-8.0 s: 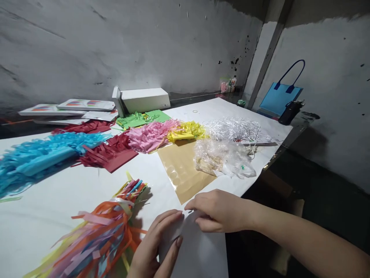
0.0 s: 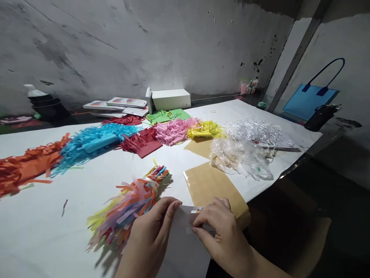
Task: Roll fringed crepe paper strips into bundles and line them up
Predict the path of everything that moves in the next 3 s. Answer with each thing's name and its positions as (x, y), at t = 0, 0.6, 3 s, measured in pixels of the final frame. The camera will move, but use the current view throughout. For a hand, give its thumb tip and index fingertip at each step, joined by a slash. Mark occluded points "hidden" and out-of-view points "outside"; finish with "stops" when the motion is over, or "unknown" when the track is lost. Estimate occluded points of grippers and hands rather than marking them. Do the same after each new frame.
white translucent plastic packet: (185, 243) (185, 241) (195, 245)
right hand: (197, 225)/(198, 231) (197, 217)/(198, 207) (203, 235)/(204, 227)

